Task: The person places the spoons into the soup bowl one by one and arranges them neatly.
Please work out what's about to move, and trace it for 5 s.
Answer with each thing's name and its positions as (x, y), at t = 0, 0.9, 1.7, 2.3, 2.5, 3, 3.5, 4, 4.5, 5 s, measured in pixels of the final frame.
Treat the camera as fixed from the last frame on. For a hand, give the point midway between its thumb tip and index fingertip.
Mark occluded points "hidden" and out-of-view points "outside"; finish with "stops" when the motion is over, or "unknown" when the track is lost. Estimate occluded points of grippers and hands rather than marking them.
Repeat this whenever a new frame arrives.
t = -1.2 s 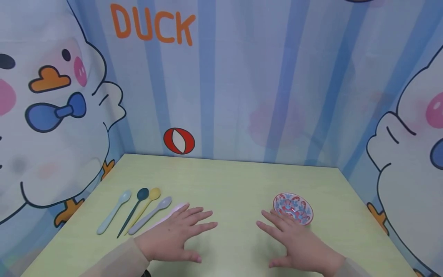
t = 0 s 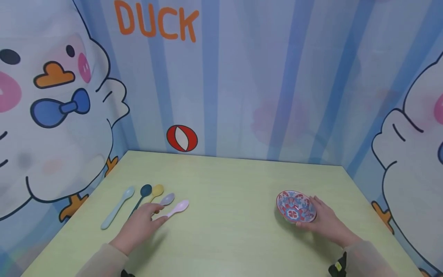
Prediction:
red and blue patterned bowl: (296, 208) (296, 208) (296, 207) (289, 207) (288, 208) (284, 209) (283, 208) (278, 209) (269, 209) (255, 210)
pink spoon: (169, 215) (169, 216) (168, 215) (168, 216) (168, 215) (169, 214) (169, 210) (171, 210) (176, 208) (180, 206)
left hand: (170, 207) (161, 221) (161, 222) (161, 223) (162, 222) (163, 216) (162, 208) (164, 208) (167, 205) (170, 203)
right hand: (296, 205) (297, 205) (296, 205) (290, 205) (289, 206) (286, 206) (285, 206) (281, 206) (273, 206) (260, 205)

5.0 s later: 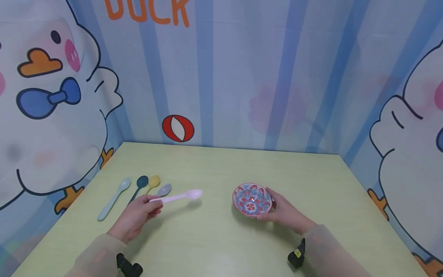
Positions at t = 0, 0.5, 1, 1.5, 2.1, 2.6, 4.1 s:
red and blue patterned bowl: (252, 200) (240, 201) (231, 202) (227, 204) stops
pink spoon: (176, 198) (181, 194) (191, 192) (195, 194) (203, 197) (210, 195) (224, 195)
left hand: (167, 195) (172, 190) (181, 188) (184, 185) (194, 179) (202, 174) (222, 171)
right hand: (257, 196) (247, 197) (239, 197) (235, 198) stops

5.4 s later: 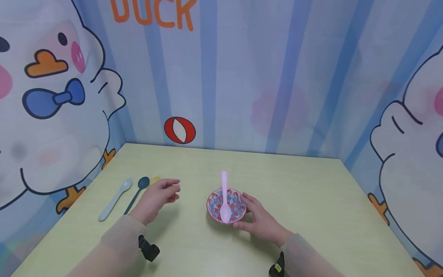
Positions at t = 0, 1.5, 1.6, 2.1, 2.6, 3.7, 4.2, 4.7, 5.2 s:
left hand: (183, 179) (147, 210) (147, 210) (147, 212) (147, 213) (146, 215) (145, 215) (150, 207) (151, 204)

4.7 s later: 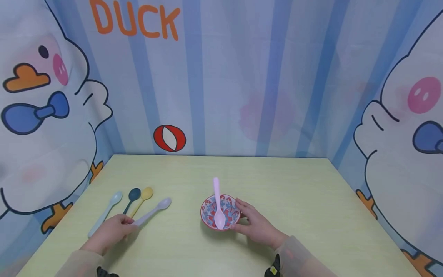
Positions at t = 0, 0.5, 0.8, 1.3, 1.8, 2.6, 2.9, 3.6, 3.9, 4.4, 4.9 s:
lavender spoon: (148, 215) (148, 214) (149, 212) (148, 206) (150, 210) (166, 203) (170, 200) (188, 193) (197, 194) (207, 196) (213, 200)
left hand: (142, 219) (143, 215) (143, 209) (142, 199) (141, 194) (156, 186) (160, 182) (177, 173) (188, 174) (200, 173) (207, 176)

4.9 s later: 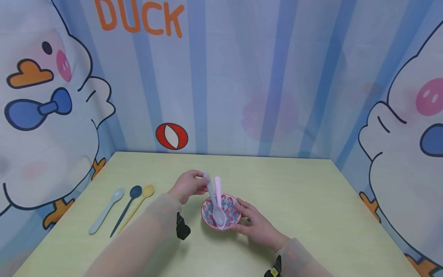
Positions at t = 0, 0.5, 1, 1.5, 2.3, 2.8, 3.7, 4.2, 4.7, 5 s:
left hand: (209, 175) (212, 177) (214, 179) (214, 179) (203, 175) (189, 176) (169, 182) (159, 187) (150, 191) (144, 195)

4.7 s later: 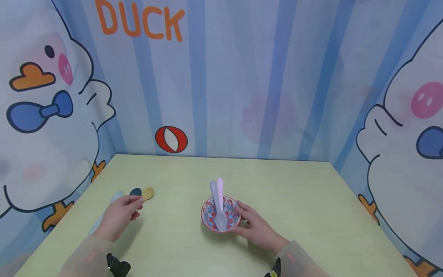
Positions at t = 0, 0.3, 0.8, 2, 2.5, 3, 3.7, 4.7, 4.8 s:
yellow spoon: (145, 197) (145, 197) (145, 197) (135, 211) (136, 211) (139, 212) (146, 214) (150, 214) (151, 214)
left hand: (150, 194) (143, 198) (137, 206) (134, 217) stops

